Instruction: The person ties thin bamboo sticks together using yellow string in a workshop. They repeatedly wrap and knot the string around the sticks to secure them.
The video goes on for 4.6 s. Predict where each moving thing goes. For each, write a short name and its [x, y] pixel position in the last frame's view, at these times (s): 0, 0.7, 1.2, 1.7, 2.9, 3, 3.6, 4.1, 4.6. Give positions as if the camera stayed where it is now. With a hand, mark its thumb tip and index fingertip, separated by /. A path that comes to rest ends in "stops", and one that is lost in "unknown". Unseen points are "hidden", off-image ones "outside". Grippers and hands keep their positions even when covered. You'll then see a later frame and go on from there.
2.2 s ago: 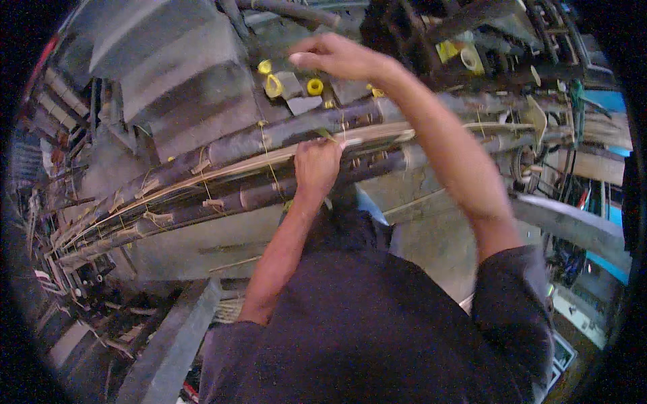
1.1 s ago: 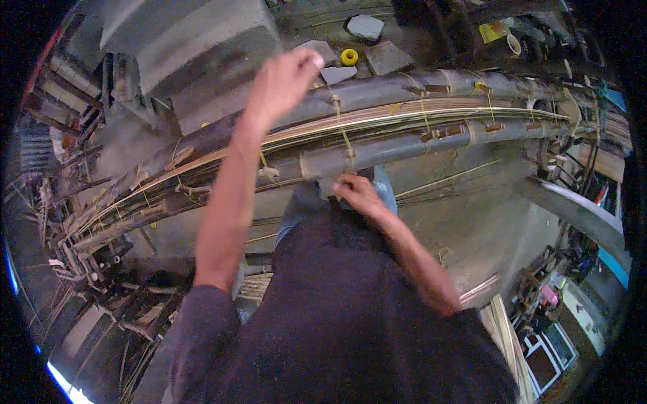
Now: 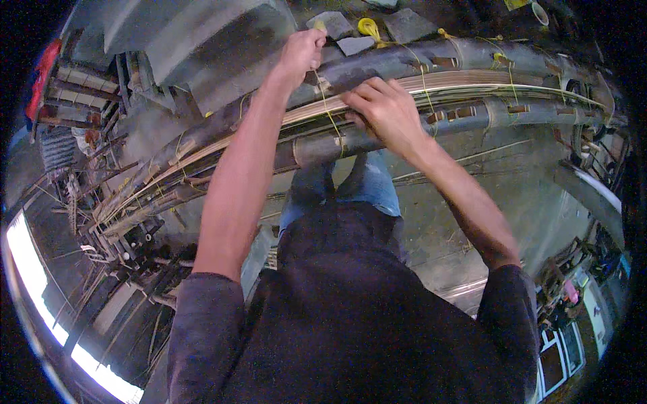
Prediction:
yellow string bundle: hidden [198, 156] [264, 216] [219, 41] [205, 98] [204, 105] hidden hidden hidden
yellow string bundle: hidden hidden hidden hidden hidden hidden hidden [198, 205] [130, 156]
left hand: [322, 32]/[328, 42] [259, 132]/[256, 125] [254, 133]/[256, 128] [256, 65]/[256, 74] [153, 170]/[155, 162] [150, 170]/[153, 164] [147, 176]/[152, 172] [179, 169]/[182, 157] [197, 156]/[200, 152]
right hand: [360, 116]/[355, 99] [159, 157]/[167, 140] [251, 201]/[256, 196] [277, 126]/[265, 119] [245, 118]/[244, 111] [234, 131]/[226, 125] [244, 127]/[250, 123] [206, 208]/[208, 205] [159, 126]/[167, 114]

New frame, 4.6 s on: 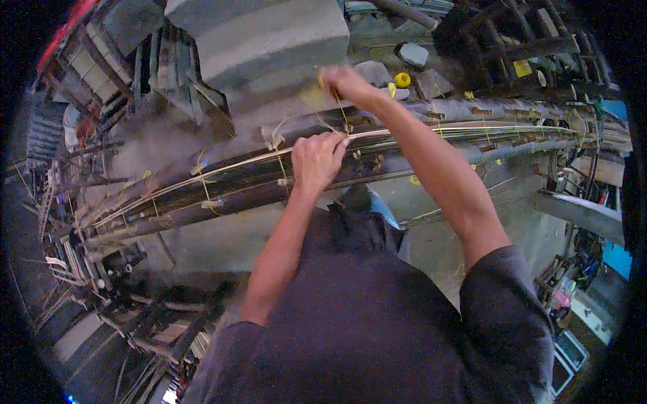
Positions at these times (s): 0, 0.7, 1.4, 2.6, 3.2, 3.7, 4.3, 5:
yellow string bundle: [317, 89] [330, 98] [366, 106] hidden hidden hidden hidden hidden
yellow string bundle: hidden hidden hidden [232, 218] [232, 218] [225, 250] [180, 116] hidden
yellow string bundle: hidden hidden hidden hidden hidden hidden [179, 82] [217, 233]
left hand: [344, 141]/[338, 140] [316, 75]/[309, 76] [287, 156]/[281, 153] [152, 139]/[160, 136] [196, 175]/[198, 176] [192, 177]/[196, 172] [214, 181]/[213, 180] [135, 68]/[157, 68]
right hand: [324, 86]/[328, 81] [326, 239]/[319, 217] [264, 109]/[276, 108] [281, 223]/[287, 225] [254, 198]/[255, 202] [212, 233]/[213, 232] [188, 178]/[197, 177] [209, 268]/[198, 243]

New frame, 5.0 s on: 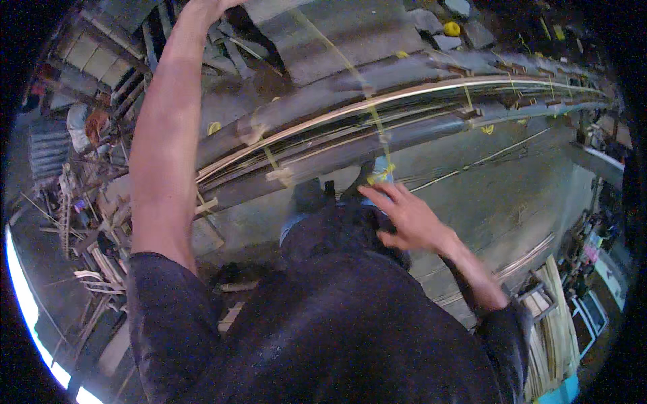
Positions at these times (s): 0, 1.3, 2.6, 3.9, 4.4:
yellow string bundle: hidden [282, 73] hidden hidden [371, 56]
yellow string bundle: hidden hidden hidden [154, 100] [126, 112]
left hand: outside [256, 69]/[260, 84] [187, 206]/[187, 196] [207, 167]/[209, 166] [197, 104]/[200, 118]
right hand: [366, 225]/[350, 194] [305, 130]/[300, 123] [231, 180]/[234, 172] [176, 129]/[183, 137] [224, 174]/[212, 168]

